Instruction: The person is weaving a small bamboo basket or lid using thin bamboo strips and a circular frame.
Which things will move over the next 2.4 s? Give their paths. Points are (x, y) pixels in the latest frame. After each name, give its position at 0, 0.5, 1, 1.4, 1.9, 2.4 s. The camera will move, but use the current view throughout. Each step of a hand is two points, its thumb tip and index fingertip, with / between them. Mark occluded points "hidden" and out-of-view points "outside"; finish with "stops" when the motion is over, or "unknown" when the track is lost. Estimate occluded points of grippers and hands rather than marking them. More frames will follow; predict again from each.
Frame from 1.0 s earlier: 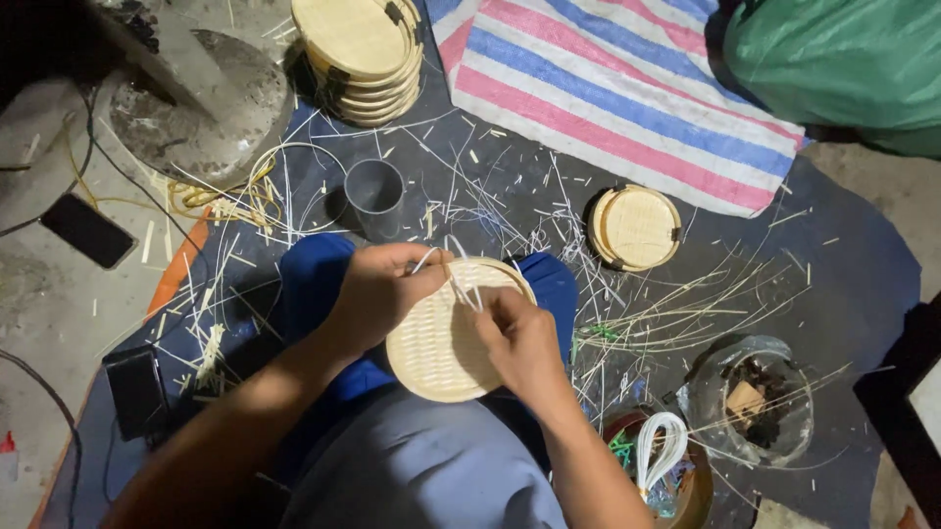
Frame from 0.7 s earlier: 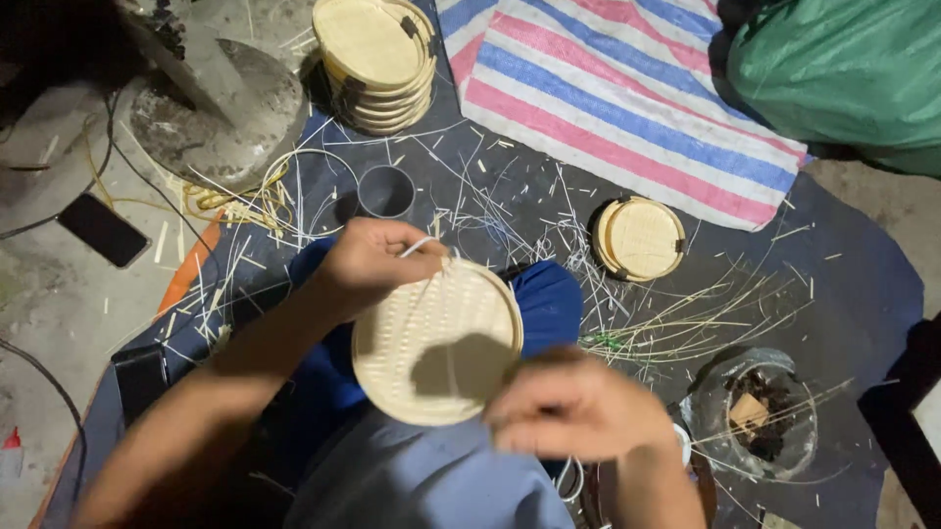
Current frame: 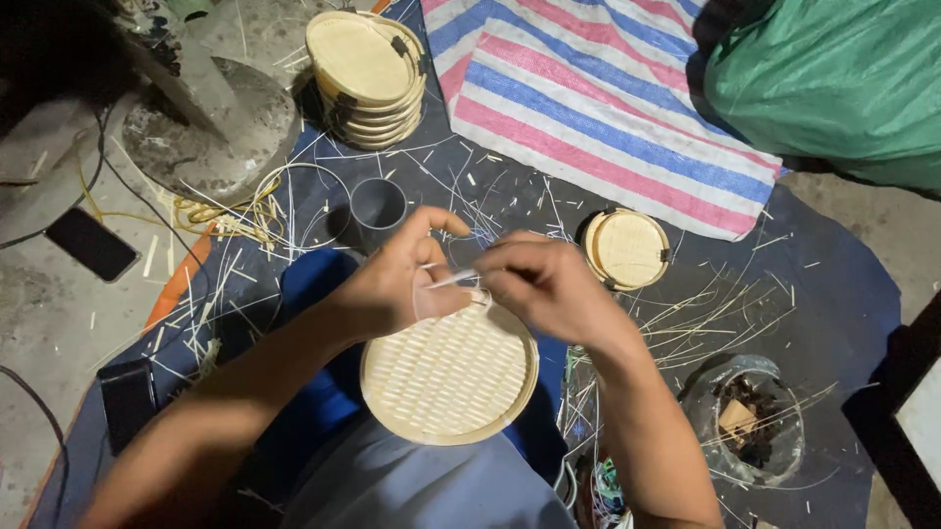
thin white binding strip: (457, 278) (456, 295) (471, 295) (481, 293) stops
left hand: (462, 304)/(462, 238) (447, 296)/(449, 287) (449, 301)/(451, 295) (458, 303)/(464, 301) (450, 319)/(459, 301) (435, 317)/(446, 305)
right hand: (493, 281)/(483, 272) (466, 324)/(475, 316) (487, 319)/(487, 319) (494, 304)/(486, 295) (490, 297)/(489, 302) (494, 324)/(492, 296)

